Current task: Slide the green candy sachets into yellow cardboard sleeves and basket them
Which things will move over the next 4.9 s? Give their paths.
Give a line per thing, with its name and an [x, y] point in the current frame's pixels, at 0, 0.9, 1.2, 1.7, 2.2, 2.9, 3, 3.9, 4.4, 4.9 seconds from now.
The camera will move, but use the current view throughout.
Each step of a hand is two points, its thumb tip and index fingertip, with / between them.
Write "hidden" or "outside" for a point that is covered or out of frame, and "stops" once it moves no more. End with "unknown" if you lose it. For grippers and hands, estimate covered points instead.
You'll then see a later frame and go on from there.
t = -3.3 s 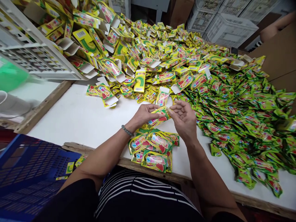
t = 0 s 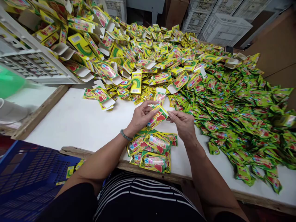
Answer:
yellow watermelon-print cardboard sleeve: [157, 117] [157, 115] [158, 116] [156, 117] [155, 117] [146, 161] stops
yellow watermelon-print cardboard sleeve: [160, 97] [160, 97] [160, 97] [160, 97] [160, 97] [160, 97] [157, 99] [143, 111] [156, 112] [151, 113]
left hand: [161, 111]/[158, 105] [159, 113]/[161, 105] [159, 112]/[161, 105] [158, 111]/[160, 105] [160, 109]/[159, 104] [165, 134]/[169, 124] [160, 120]/[160, 115] [147, 106]/[143, 103] [156, 109]/[155, 108] [156, 110]/[153, 108]
right hand: [168, 114]/[166, 114] [167, 112]/[168, 116] [168, 112]/[170, 115] [166, 114]/[166, 115] [165, 117]/[162, 117] [163, 97]/[168, 97] [156, 98]/[166, 94] [157, 98]/[162, 100] [162, 105]/[163, 107] [193, 115]/[191, 110]

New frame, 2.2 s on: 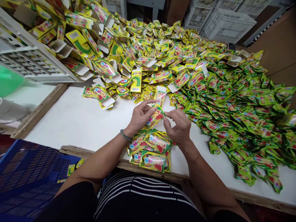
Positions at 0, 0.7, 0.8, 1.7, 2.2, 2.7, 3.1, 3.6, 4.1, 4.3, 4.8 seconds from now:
yellow watermelon-print cardboard sleeve: [155, 117] [146, 161] stops
yellow watermelon-print cardboard sleeve: [160, 96] [160, 96] [157, 98] [142, 110] [156, 112] [151, 113] [149, 114] [147, 117] [145, 119] [146, 117] [153, 120]
green candy sachet: hidden hidden hidden hidden hidden [194, 111] [174, 105] [164, 108] [161, 110] [161, 109] [165, 112]
left hand: [160, 108]/[159, 103] [165, 134]/[169, 124] [160, 119]/[160, 114] [147, 105]/[143, 102] [156, 109]/[155, 107] [156, 109]/[153, 108] [153, 109]/[151, 107] [156, 110]/[154, 107] [158, 112]/[156, 112] [157, 110]/[155, 109] [161, 117]/[160, 111]
right hand: [165, 116]/[162, 117] [163, 96]/[169, 96] [156, 97]/[166, 93] [157, 97]/[162, 99] [162, 104]/[163, 106] [194, 114]/[191, 109] [181, 104]/[179, 105] [171, 109]/[170, 112] [169, 109]/[169, 112] [167, 110]/[166, 114] [165, 110]/[166, 110]

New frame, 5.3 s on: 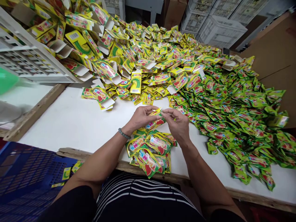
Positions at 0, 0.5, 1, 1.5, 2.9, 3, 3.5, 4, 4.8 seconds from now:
yellow watermelon-print cardboard sleeve: [154, 121] [155, 114] [155, 116] [156, 115] [156, 122] [156, 122] [154, 120] [145, 125] [146, 126]
left hand: [162, 118]/[161, 111] [160, 107]/[156, 101] [160, 107]/[157, 105] [160, 106]/[156, 104] [164, 114]/[158, 109] [164, 114]/[157, 109] [161, 110]/[154, 105] [152, 120]/[154, 118] [150, 120]/[151, 119]
right hand: [164, 113]/[163, 112] [168, 112]/[168, 108] [167, 112]/[166, 112] [167, 112]/[167, 115] [164, 115]/[162, 113] [163, 117]/[162, 114] [161, 117]/[159, 110] [182, 105]/[179, 104] [181, 103]/[177, 101]

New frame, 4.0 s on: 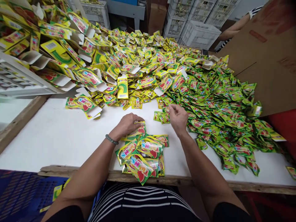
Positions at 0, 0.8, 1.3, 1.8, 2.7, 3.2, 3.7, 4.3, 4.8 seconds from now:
yellow watermelon-print cardboard sleeve: hidden hidden hidden hidden hidden [148, 118] [144, 122] [144, 123] [147, 122]
green candy sachet: hidden [165, 109] [167, 115] [136, 103] [160, 112] [176, 110] [168, 114] [170, 115] [166, 117]
small yellow sachet: [136, 103] [136, 103] [136, 103] [133, 106] [153, 119] [161, 112] [157, 116] [158, 118] [155, 118]
left hand: [142, 124]/[143, 123] [140, 125]/[141, 124] [142, 125]/[142, 123] [127, 109]/[127, 109] [123, 95]/[121, 88] [151, 117]/[148, 116] [150, 117]/[146, 119] [151, 119]/[147, 119] [153, 122]/[149, 121]
right hand: [169, 107]/[166, 106] [169, 105]/[164, 103] [161, 120]/[163, 112] [135, 108]/[134, 104] [155, 115]/[159, 109] [168, 110]/[176, 107] [163, 115]/[168, 109] [164, 117]/[166, 112] [160, 118]/[163, 112]

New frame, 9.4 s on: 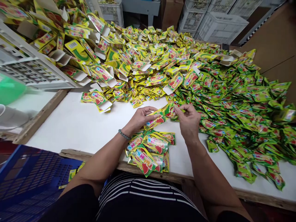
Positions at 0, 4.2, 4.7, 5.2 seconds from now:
yellow watermelon-print cardboard sleeve: [155, 120] hidden hidden [139, 120]

